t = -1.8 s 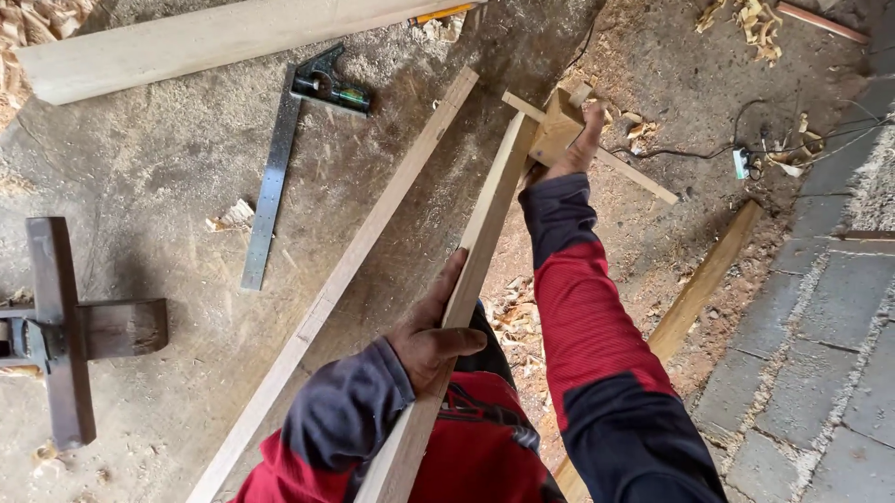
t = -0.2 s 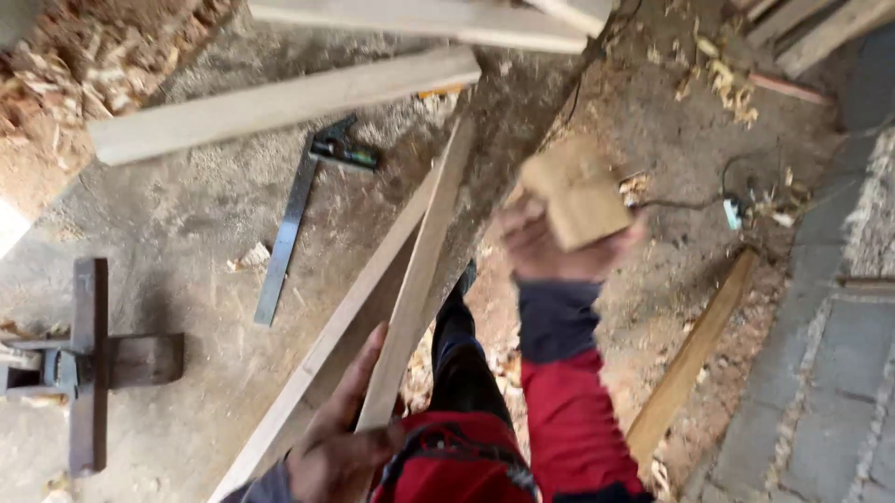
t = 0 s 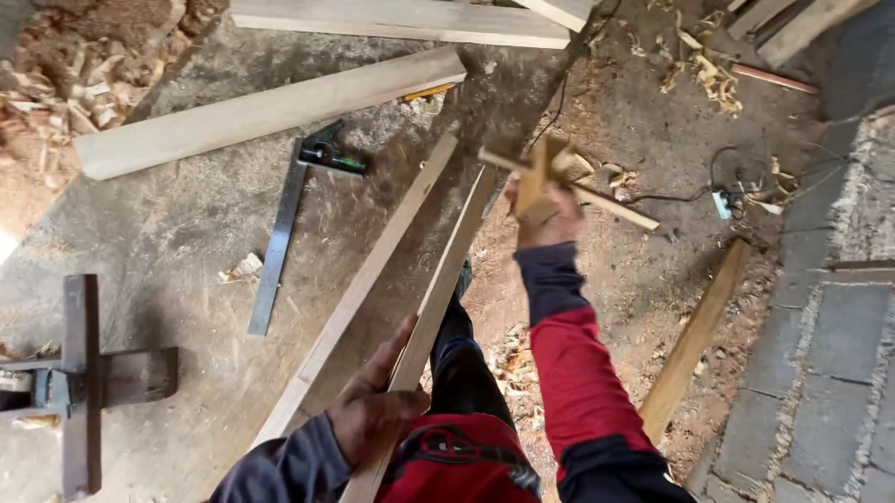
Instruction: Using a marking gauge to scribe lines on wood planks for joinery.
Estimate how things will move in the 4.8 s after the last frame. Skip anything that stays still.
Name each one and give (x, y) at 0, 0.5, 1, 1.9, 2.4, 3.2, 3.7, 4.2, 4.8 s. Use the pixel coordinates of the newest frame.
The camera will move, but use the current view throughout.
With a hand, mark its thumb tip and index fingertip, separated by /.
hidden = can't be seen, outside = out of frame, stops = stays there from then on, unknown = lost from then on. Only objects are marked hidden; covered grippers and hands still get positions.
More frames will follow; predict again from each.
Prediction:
wooden marking gauge: (540, 184) (526, 195) (526, 193) (515, 147) (529, 197) (517, 202) (537, 184) (555, 157) (525, 213)
narrow pale wood plank: (428, 324) (445, 346) (442, 351) (422, 359) (440, 346) (437, 361) stops
left hand: (411, 410)/(416, 323) (451, 390)/(442, 312) (455, 378)/(444, 306) (417, 432)/(417, 375) (435, 412)/(435, 332) (449, 392)/(438, 317) (447, 406)/(440, 329) (442, 412)/(436, 333) (443, 405)/(434, 325)
right hand: (558, 183)/(542, 166) (562, 179)/(540, 177) (557, 168)/(540, 166) (507, 158)/(566, 103) (547, 184)/(539, 171) (545, 183)/(523, 171) (548, 167)/(549, 164) (541, 148)/(564, 136) (542, 203)/(528, 190)

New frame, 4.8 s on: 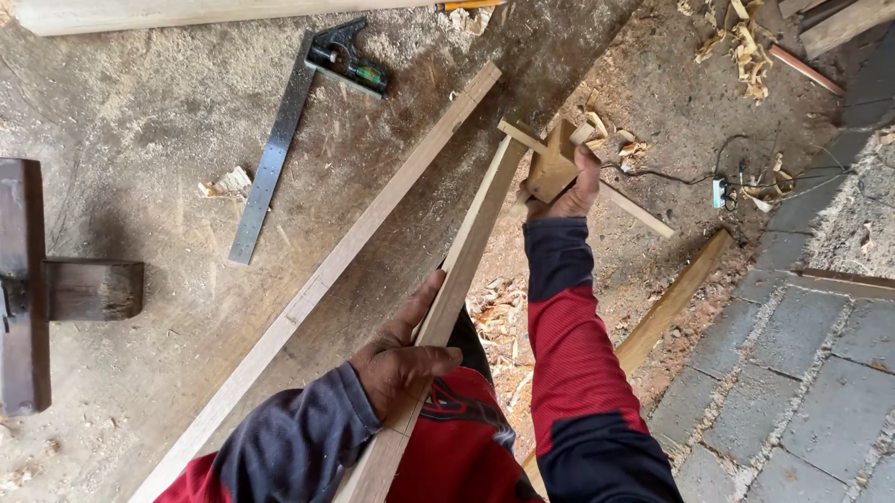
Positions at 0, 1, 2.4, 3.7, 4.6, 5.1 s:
wooden marking gauge: (554, 162) (552, 149) (593, 192) (647, 49) (527, 282) (556, 333)
narrow pale wood plank: (442, 316) (441, 330) (434, 299) (514, 207) stops
left hand: (448, 369)/(442, 278) (462, 365)/(452, 279) (432, 383)/(420, 303) (461, 280)/(424, 216) (472, 289)/(482, 256) (533, 367)/(550, 332)
right hand: (579, 153)/(561, 135) (590, 130)/(569, 114) (680, 154)/(588, 145) (630, 127)/(651, 90) (570, 293)/(572, 277) (640, 300)/(541, 274)

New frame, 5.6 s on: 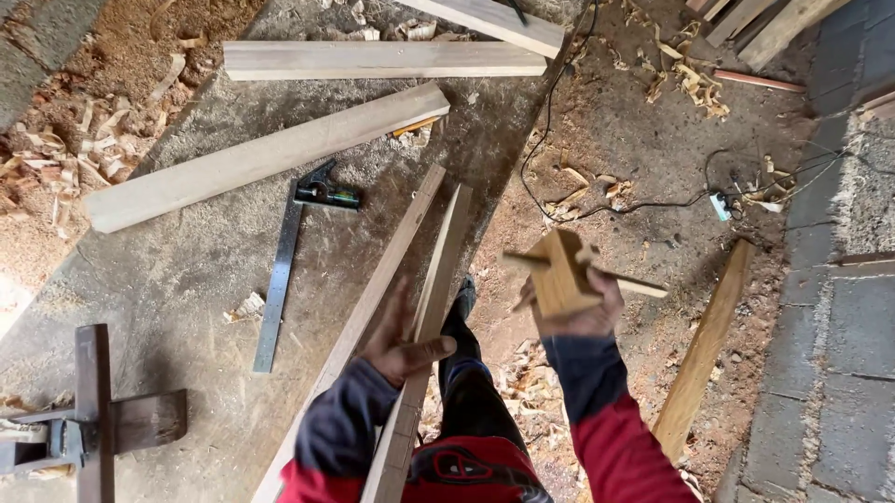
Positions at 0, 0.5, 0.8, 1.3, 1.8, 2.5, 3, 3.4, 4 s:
wooden marking gauge: (565, 274) (521, 211) (507, 208) (511, 209) (515, 209) (518, 211) (521, 204) (513, 170) (532, 183)
narrow pale wood plank: (424, 342) (445, 347) (444, 351) (441, 366) (434, 370) (434, 375) (430, 367) stops
left hand: (448, 344)/(405, 273) (463, 356)/(450, 284) (458, 359)/(448, 293) (469, 349)/(465, 301) (469, 336)/(449, 286) (471, 339)/(449, 288) (459, 346)/(450, 297) (458, 360)/(447, 306) (453, 355)/(444, 304)
right hand: (602, 270)/(549, 247) (541, 202)/(537, 187) (525, 196)/(524, 186) (529, 188)/(529, 187) (534, 190)/(532, 184) (537, 187)/(530, 186) (538, 182)/(538, 177) (504, 172)/(533, 137) (546, 160)/(555, 152)

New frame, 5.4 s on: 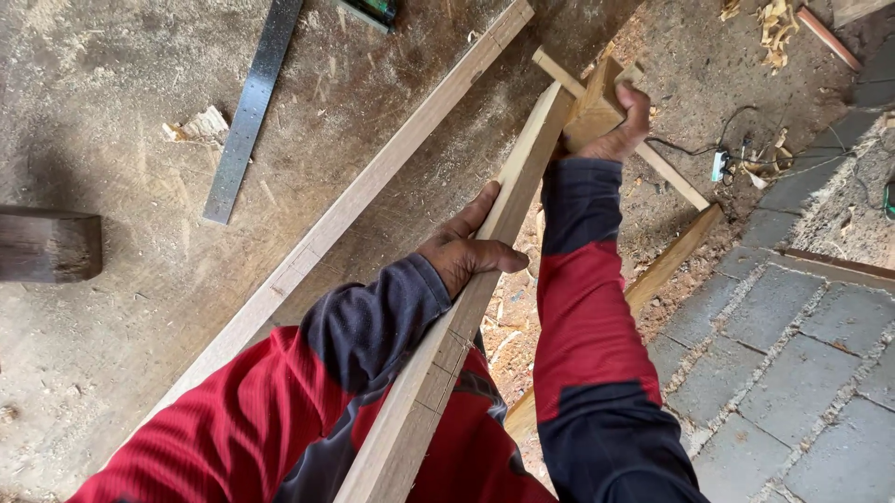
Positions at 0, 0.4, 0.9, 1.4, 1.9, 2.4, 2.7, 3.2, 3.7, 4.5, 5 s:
wooden marking gauge: (596, 106) (594, 101) (585, 103) (600, 95) (588, 85) (579, 99) (577, 88) (571, 102) (583, 89) (579, 90) (648, 141)
narrow pale wood plank: (467, 296) (467, 293) (466, 284) (462, 270) (462, 253) (468, 234) (473, 219) (478, 216) (469, 235) (472, 226) (482, 174)
left hand: (522, 264)/(496, 187) (518, 257)/(511, 196) (511, 252)/(501, 190) (493, 266)/(482, 186) (492, 255)/(484, 173) (485, 251)/(482, 176) (479, 248)/(485, 168) (481, 251)/(486, 174) (477, 265)/(474, 189) (475, 262)/(477, 185) (437, 275)/(455, 180)
right hand: (634, 92)/(630, 80) (629, 83)/(629, 75) (619, 86)/(626, 70) (644, 74)/(637, 68) (622, 76)/(614, 66) (598, 91)/(584, 80) (588, 106)/(573, 94) (591, 102)/(581, 85) (586, 103)/(586, 88) (584, 96)/(594, 67) (696, 148)/(684, 109)

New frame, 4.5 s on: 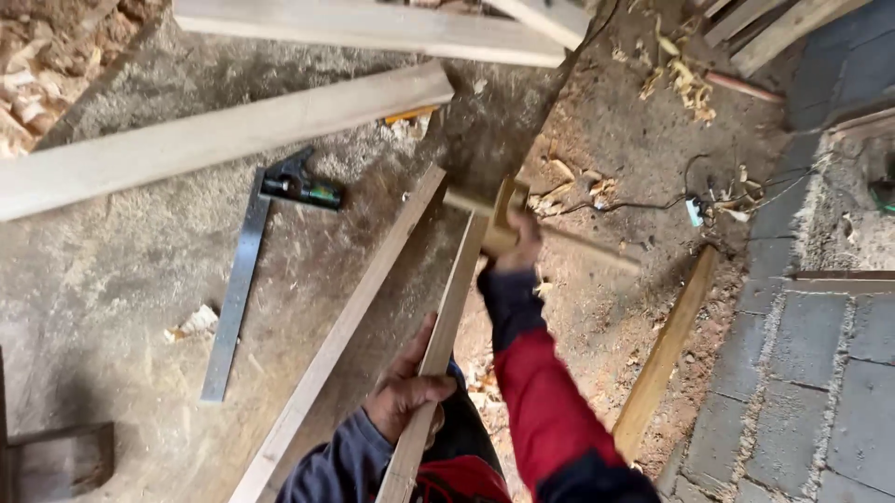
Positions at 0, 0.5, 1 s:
wooden marking gauge: (503, 217) (568, 245) (560, 330)
narrow pale wood plank: (438, 355) (433, 310) hidden
left hand: (444, 388)/(438, 316) (412, 410)/(413, 320) unknown
right hand: (508, 221)/(510, 197) (608, 240)/(587, 212) (595, 340)/(569, 300)

